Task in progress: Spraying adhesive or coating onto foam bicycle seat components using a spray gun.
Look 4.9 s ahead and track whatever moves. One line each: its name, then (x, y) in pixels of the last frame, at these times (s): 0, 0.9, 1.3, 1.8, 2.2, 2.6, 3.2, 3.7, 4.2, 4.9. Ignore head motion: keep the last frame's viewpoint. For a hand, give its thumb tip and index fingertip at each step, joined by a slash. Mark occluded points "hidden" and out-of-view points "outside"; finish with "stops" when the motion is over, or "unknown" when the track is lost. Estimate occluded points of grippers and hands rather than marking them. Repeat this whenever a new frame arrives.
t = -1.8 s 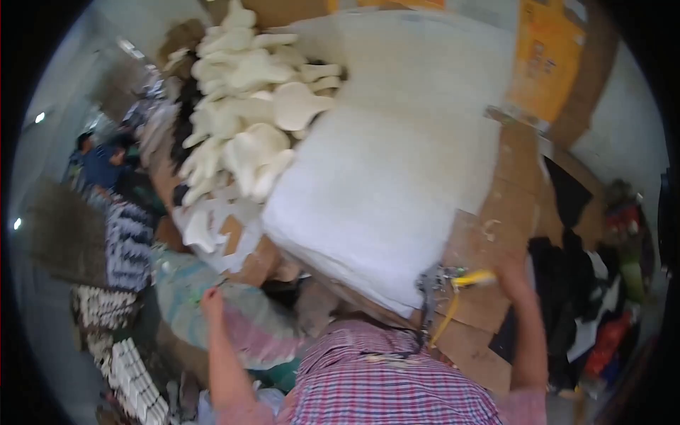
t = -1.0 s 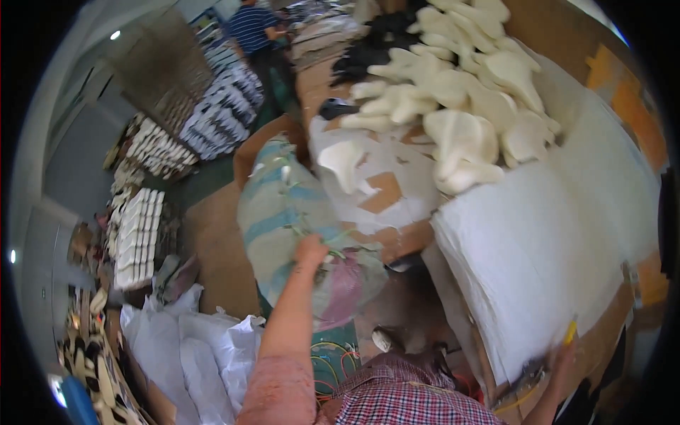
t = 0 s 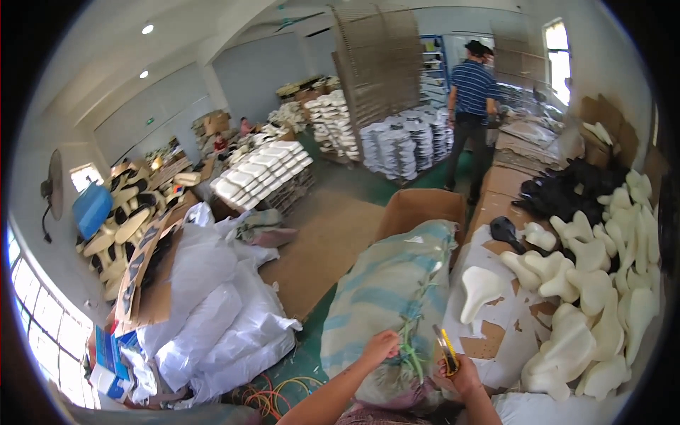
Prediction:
yellow utility knife: (447, 348) (473, 422) (515, 397) hidden hidden hidden hidden hidden hidden hidden
metal spray gun: hidden hidden hidden hidden hidden outside outside (320, 420) (269, 346) (258, 249)
yellow spray gun hose: hidden hidden hidden hidden hidden hidden hidden outside (252, 364) (242, 256)
left hand: (398, 339)/(399, 340) (392, 347)/(390, 343) (391, 346)/(386, 341) (376, 322)/(369, 305) (332, 346)/(329, 333) (280, 359)/(277, 351) outside outside (205, 354)/(207, 354) (231, 295)/(234, 298)
right hand: (458, 355)/(445, 358) outside/(467, 419) (495, 407)/(494, 402) unknown

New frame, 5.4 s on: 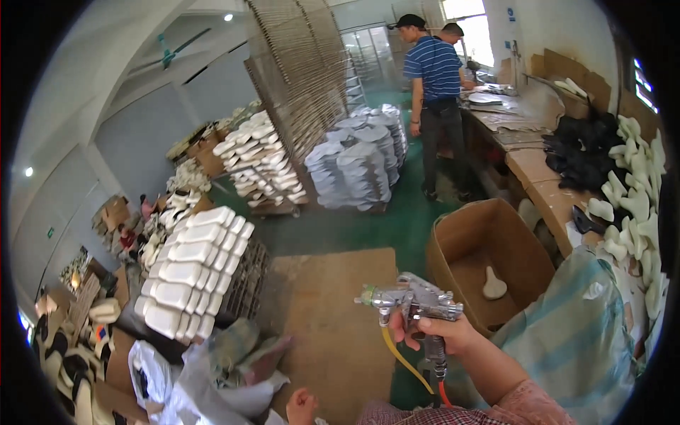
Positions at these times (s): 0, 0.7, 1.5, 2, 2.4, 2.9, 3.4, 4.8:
metal spray gun: (419, 303) (326, 135) (320, 128) (336, 132) (363, 138) (373, 133) (360, 133) (313, 160)
yellow spray gun hose: (402, 359) (314, 174) (314, 144) (330, 146) (356, 150) (367, 145) (353, 146) (301, 178)
left hand: (311, 395)/(307, 387) (260, 267)/(261, 269) (267, 143)/(270, 143) (269, 122)/(275, 122) (273, 113)/(275, 114) (293, 103)/(295, 104) (264, 129)/(265, 131) (290, 130)/(295, 127)
right hand: (424, 322)/(401, 303) (331, 147)/(334, 149) (320, 135)/(326, 134) (334, 139)/(344, 137) (360, 144)/(369, 143) (369, 139)/(379, 139) (357, 139)/(366, 138) (312, 167)/(320, 166)

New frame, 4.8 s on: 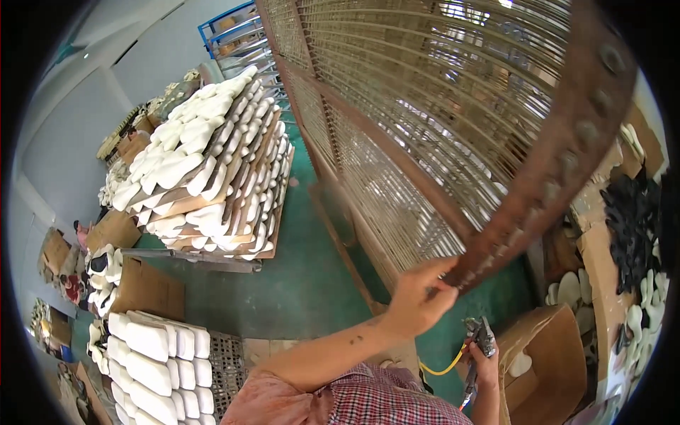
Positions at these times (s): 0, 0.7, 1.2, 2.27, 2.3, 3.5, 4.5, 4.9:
metal spray gun: (480, 336) (476, 371) (383, 310) (346, 201) (347, 200) (357, 196) (377, 195) (372, 192)
tall wire drying rack with seat covers: (436, 143) (476, 174) (403, 139) (350, 67) (349, 64) (320, 40) (337, 49) (364, 71)
yellow spray gun hose: (441, 371) (441, 399) (380, 339) hidden hidden hidden hidden hidden
left hand: (451, 290)/(455, 262) (535, 337)/(557, 299) (323, 221)/(323, 202) (290, 67)/(287, 57) (290, 67)/(287, 57) (289, 67)/(289, 57) (322, 59)/(322, 49) (369, 56)/(364, 45)
right hand: (471, 345)/(478, 328) (466, 378)/(477, 363) (373, 318)/(380, 300) (335, 203)/(350, 198) (335, 202)/(351, 197) (349, 194)/(356, 191) (366, 197)/(380, 192) (369, 195)/(379, 190)

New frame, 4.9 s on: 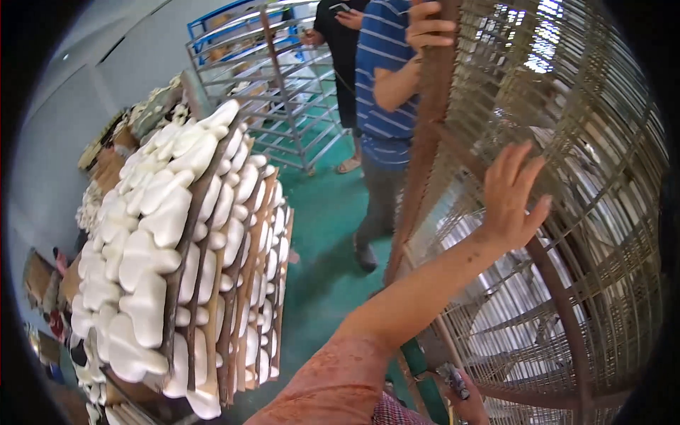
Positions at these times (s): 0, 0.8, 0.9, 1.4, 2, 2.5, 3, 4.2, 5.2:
metal spray gun: (454, 381) (266, 401) (253, 418) outside outside hidden hidden hidden hidden
tall wire drying rack with seat covers: (526, 234) (377, 387) stops
cart stacked with white foam saddles: (186, 266) (186, 266) (188, 263) (185, 280) (175, 342) (160, 357) (145, 356) stops
left hand: (546, 198)/(537, 159) outside (164, 410)/(168, 410) (173, 417)/(174, 419) outside outside outside outside outside
right hand: (452, 391)/(461, 375) (271, 414)/(268, 400) outside/(256, 416) outside outside unknown

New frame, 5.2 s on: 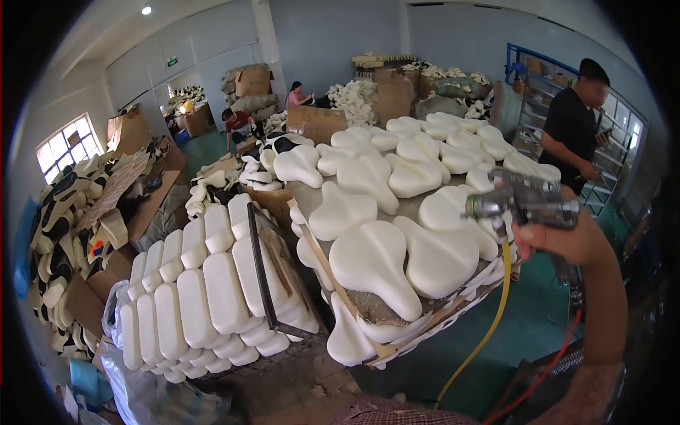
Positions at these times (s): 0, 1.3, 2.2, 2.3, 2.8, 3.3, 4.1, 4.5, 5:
metal spray gun: (527, 205) (591, 337) (613, 264) (608, 223) (540, 136) (538, 142) (578, 196) (602, 250) (603, 246)
yellow spray gun hose: (489, 333) (523, 412) (576, 344) (582, 329) (580, 248) (578, 230) (611, 279) (626, 314) (630, 297)
left hand: (303, 422)/(306, 423) (403, 390)/(405, 378) (526, 399)/(520, 401) (529, 395)/(525, 396) (565, 351)/(563, 343) (562, 328)/(558, 326) (569, 370)/(565, 367) (569, 393)/(566, 388) (579, 369)/(574, 364)
right hand: (522, 231)/(514, 215) (592, 366)/(583, 310) (617, 296)/(600, 244) (610, 255)/(597, 212) (541, 162)/(535, 155) (539, 156)/(538, 158) (583, 226)/(572, 208) (609, 268)/(590, 239) (610, 263)/(590, 233)

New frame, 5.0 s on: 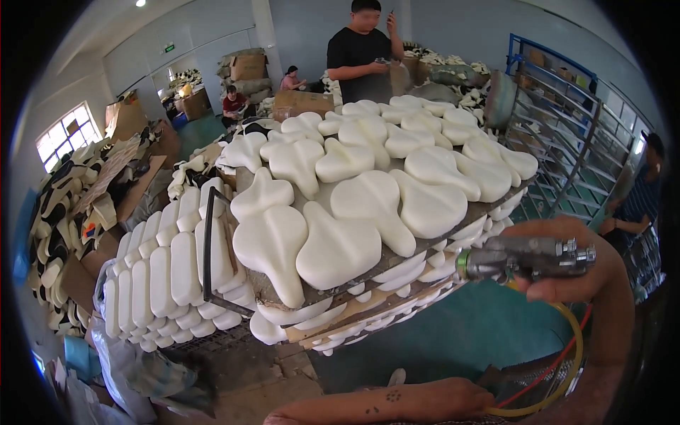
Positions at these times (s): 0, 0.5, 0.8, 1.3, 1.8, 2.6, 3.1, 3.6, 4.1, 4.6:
metal spray gun: (525, 260) (498, 200) (479, 123) (477, 120) (517, 161) (543, 206) (528, 181) (555, 199) (541, 148) (496, 99)
yellow spray gun hose: (578, 351) (570, 278) (529, 236) (528, 231) (566, 259) (581, 311) (561, 268) (537, 273) (532, 229) (497, 216)
left hand: (484, 420)/(483, 409) (496, 365)/(494, 358) (506, 348)/(501, 349) (506, 340)/(509, 337) (509, 364)/(504, 361) (512, 404)/(506, 398) (516, 349)/(527, 332) (549, 203)/(558, 183) (517, 262)/(519, 235) (496, 286)/(495, 287)
right hand: (537, 291)/(500, 237) (517, 230)/(475, 195) (479, 141)/(477, 138) (477, 139)/(479, 138) (523, 185)/(502, 162) (546, 239)/(532, 207) (531, 207)/(523, 187) (537, 224)/(524, 209) (542, 167)/(538, 166) (490, 113)/(492, 118)

